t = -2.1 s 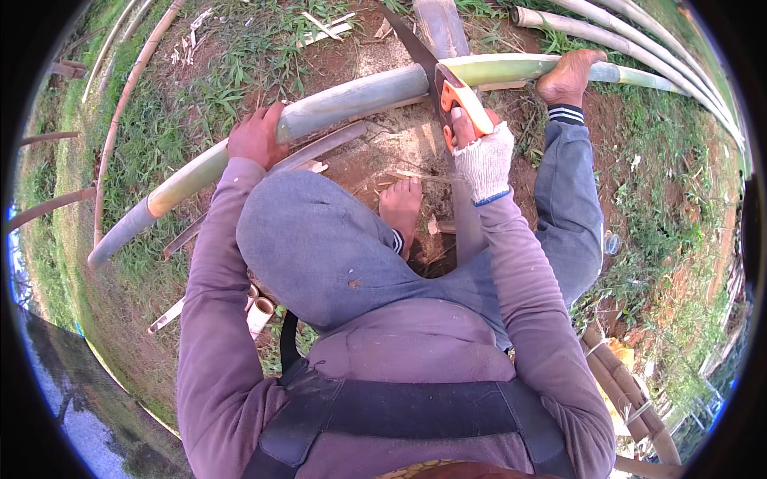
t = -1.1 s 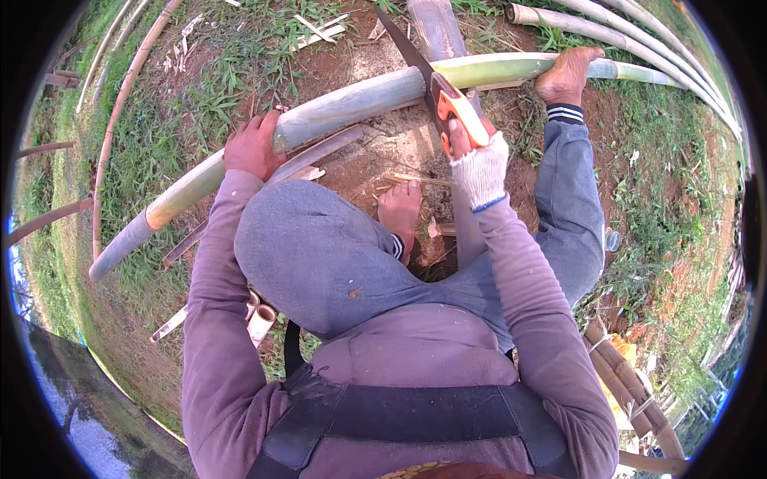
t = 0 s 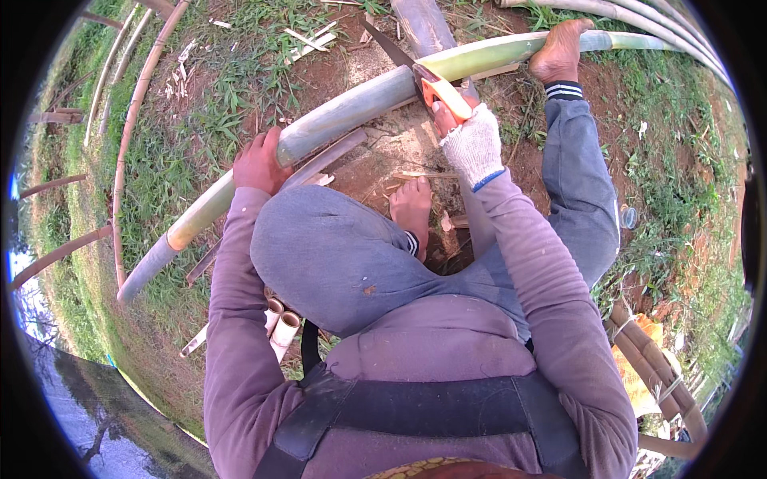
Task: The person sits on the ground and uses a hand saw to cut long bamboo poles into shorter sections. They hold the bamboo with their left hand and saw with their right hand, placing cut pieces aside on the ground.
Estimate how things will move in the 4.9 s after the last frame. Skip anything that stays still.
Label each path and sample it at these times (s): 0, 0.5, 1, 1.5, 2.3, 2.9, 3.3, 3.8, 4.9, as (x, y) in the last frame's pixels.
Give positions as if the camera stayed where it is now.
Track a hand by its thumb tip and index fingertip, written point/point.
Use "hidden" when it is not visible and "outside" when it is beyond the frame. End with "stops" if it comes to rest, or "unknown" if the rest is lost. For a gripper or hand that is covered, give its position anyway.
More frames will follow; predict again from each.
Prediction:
hand saw with orange handle: (418, 73) (427, 74) (431, 74) (436, 77) (459, 160) (488, 121) (576, 90) (577, 98) (623, 96)
long green bamboo pole: (593, 41) (596, 41) (596, 43) (592, 48) (586, 35) (540, 39) stops
short grey-green bamboo section: (284, 147) (289, 147) (290, 149) (297, 149) (295, 156) (254, 172) (211, 255) (236, 364) (293, 402)
left hand: (285, 166)/(277, 131) (287, 168)/(278, 131) (287, 167)/(276, 132) (293, 166)/(281, 131) (296, 178)/(283, 146) (274, 185)/(257, 147) (257, 227)/(238, 183) (255, 356)/(236, 329) (322, 335)/(292, 342)
right hand: (442, 118)/(451, 120) (440, 117)/(452, 117) (435, 108)/(448, 113) (432, 113)/(445, 118) (481, 236)/(490, 229) (538, 216)/(538, 213) (598, 153)/(606, 154) (598, 143)/(610, 142) (620, 132)/(630, 140)

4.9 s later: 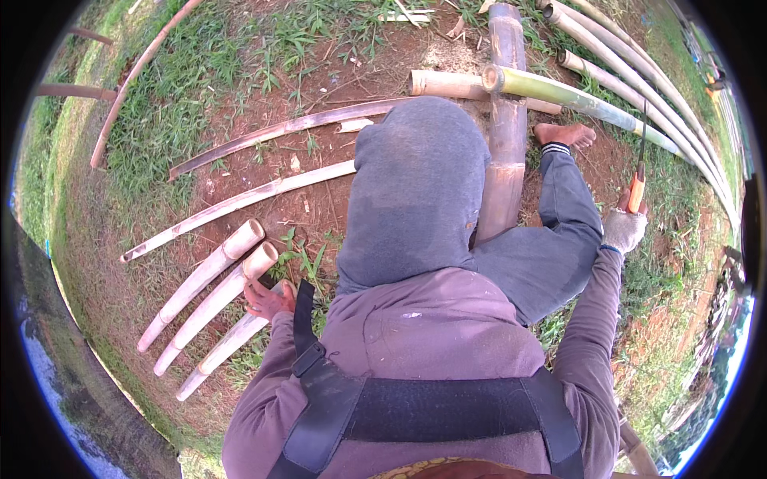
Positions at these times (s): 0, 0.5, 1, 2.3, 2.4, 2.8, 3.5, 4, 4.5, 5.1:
hand saw with orange handle: (640, 162) (626, 194) (628, 190) (601, 180) (600, 178) (597, 181) (598, 155) (598, 155) (598, 155) (605, 190)
long green bamboo pole: (605, 111) (605, 111) (589, 116) (485, 81) (472, 79) (441, 74) stops
short grey-green bamboo section: (234, 339) hidden hidden hidden hidden (217, 328) (217, 328) (217, 328) (217, 328) hidden
pale split bamboo strip: (270, 188) (270, 188) (270, 188) (270, 188) (270, 188) (281, 166) (254, 161) (271, 78) (326, 67) (525, 46)
left hand: (284, 282)/(251, 277) (437, 111)/(446, 73) (402, 109)/(410, 72) (407, 95)/(417, 64) (386, 93)/(397, 60) (352, 177)/(343, 154) (422, 156)/(421, 149) (483, 132)/(490, 116) (502, 127)/(507, 106) (487, 89)/(496, 72)
right hand: (627, 190)/(632, 200) (577, 208)/(581, 209) (577, 208)/(575, 208) (578, 205)/(584, 208) (578, 203)/(584, 205) (587, 198)/(593, 196) (463, 151)/(457, 136) (500, 133)/(498, 106) (535, 132)/(532, 105) (573, 230)/(578, 224)

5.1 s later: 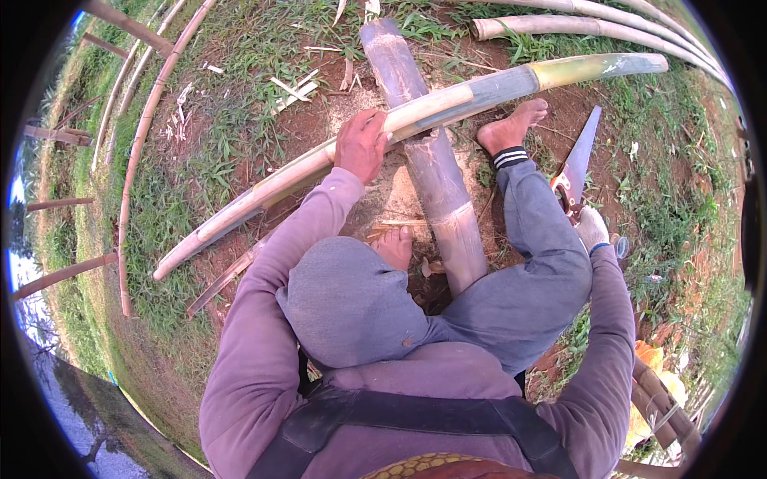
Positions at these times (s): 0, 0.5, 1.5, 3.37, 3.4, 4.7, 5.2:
hand saw with orange handle: (576, 171) (581, 161) (557, 142) (515, 152) (512, 148) (331, 220) (326, 223)
long green bamboo pole: (413, 125) (413, 125) (413, 125) (413, 125) (413, 125) (321, 175) (324, 175)
pale split bamboo strip: (288, 177) (322, 163) (322, 166) (202, 382) stops
left hand: (387, 138)/(385, 115) (378, 143)/(377, 121) (376, 141)/(377, 119) (317, 236)/(306, 207) (329, 213)/(315, 177) (288, 217)/(274, 193) (289, 217)/(275, 193)
right hand: (567, 218)/(572, 207) (549, 206)/(554, 201) (536, 205)/(548, 179) (523, 197)/(536, 175) (523, 199)/(536, 177) (440, 238)/(453, 209) (444, 237)/(458, 207)

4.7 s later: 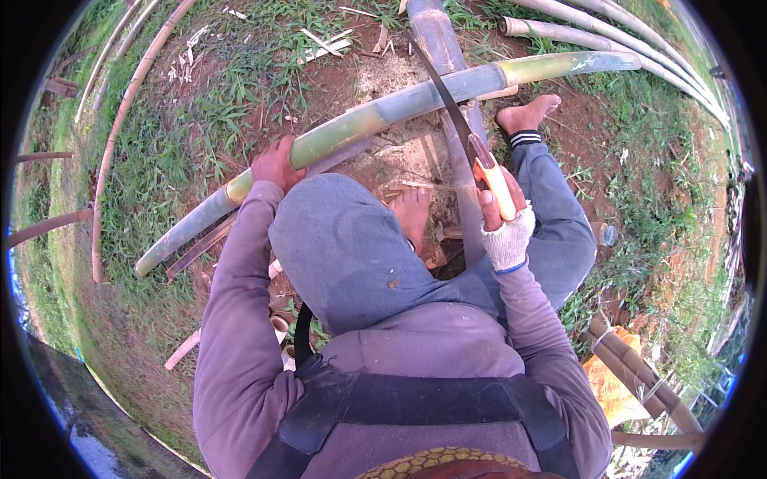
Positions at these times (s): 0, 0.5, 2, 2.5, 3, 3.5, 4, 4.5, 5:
hand saw with orange handle: (463, 129) (466, 128) (459, 99) (482, 135) (468, 119) (470, 113) (453, 99) (465, 108) (462, 105)
long green bamboo pole: (357, 123) (361, 123) (370, 108) (376, 117) (358, 121) (368, 105) (350, 104) (355, 103) (357, 101)
right hand: (487, 191)/(498, 167) (491, 190)/(504, 166) (475, 145)/(483, 135) (505, 193)/(513, 194) (488, 172)/(498, 172) (469, 153)/(478, 154) (454, 140)/(465, 141) (457, 146)/(473, 123) (459, 145)/(472, 125)

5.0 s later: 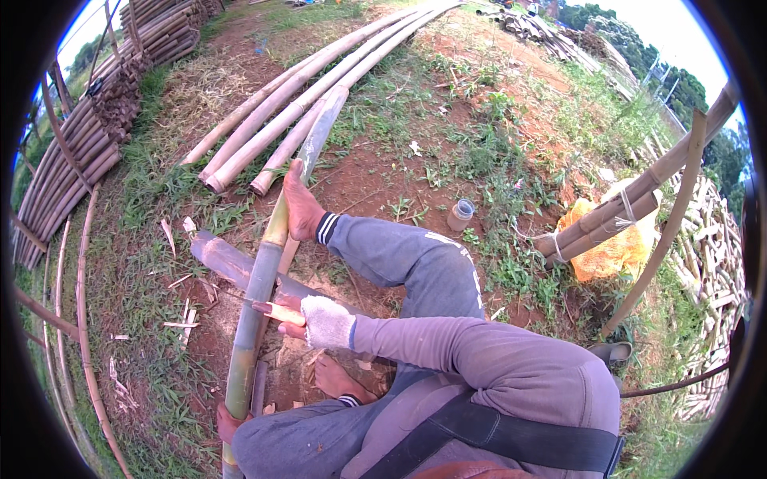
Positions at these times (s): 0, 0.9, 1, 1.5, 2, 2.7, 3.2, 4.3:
hand saw with orange handle: (259, 307) (259, 306) (258, 307) (258, 305) (263, 305) (303, 320) (334, 320) (290, 316)
long green bamboo pole: (248, 329) (248, 332) (247, 332) (248, 333) (251, 331) (249, 336) (260, 327) (250, 361)
right hand: (281, 331)/(279, 307) (282, 332)/(280, 305) (282, 332)/(279, 306) (281, 330)/(279, 307) (284, 327)/(282, 305) (339, 343)/(330, 317) (380, 349)/(368, 322) (342, 333)/(343, 327)

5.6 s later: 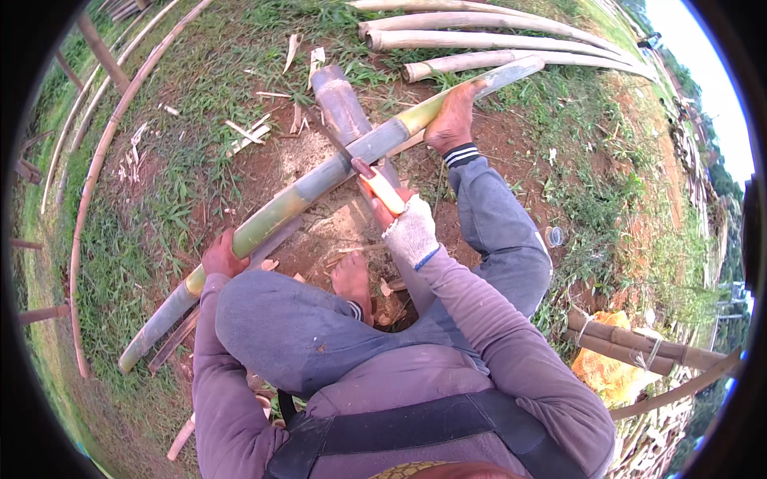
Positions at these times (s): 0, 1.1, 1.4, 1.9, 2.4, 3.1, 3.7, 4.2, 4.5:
hand saw with orange handle: (360, 165) (364, 184) (361, 183) (358, 165) (406, 223) (383, 209) (396, 220) (389, 211) (358, 165)
long green bamboo pole: (288, 204) (301, 196) (300, 190) (298, 191) (300, 197) (284, 207) (284, 208) (285, 206) (291, 204)
left hand: (246, 257)/(232, 231) (281, 242)/(263, 214) (274, 238)/(258, 207) (276, 235)/(256, 206) (279, 234)/(259, 209) (280, 238)/(261, 208) (277, 238)/(259, 208) (280, 237)/(262, 209) (285, 232)/(269, 201)
right hand: (375, 204)/(385, 196) (378, 224)/(389, 220) (372, 225)/(381, 217) (363, 197)/(373, 171) (436, 284)/(447, 249) (426, 252)/(430, 221) (445, 275)/(451, 244) (434, 259)/(439, 229) (387, 198)/(392, 176)

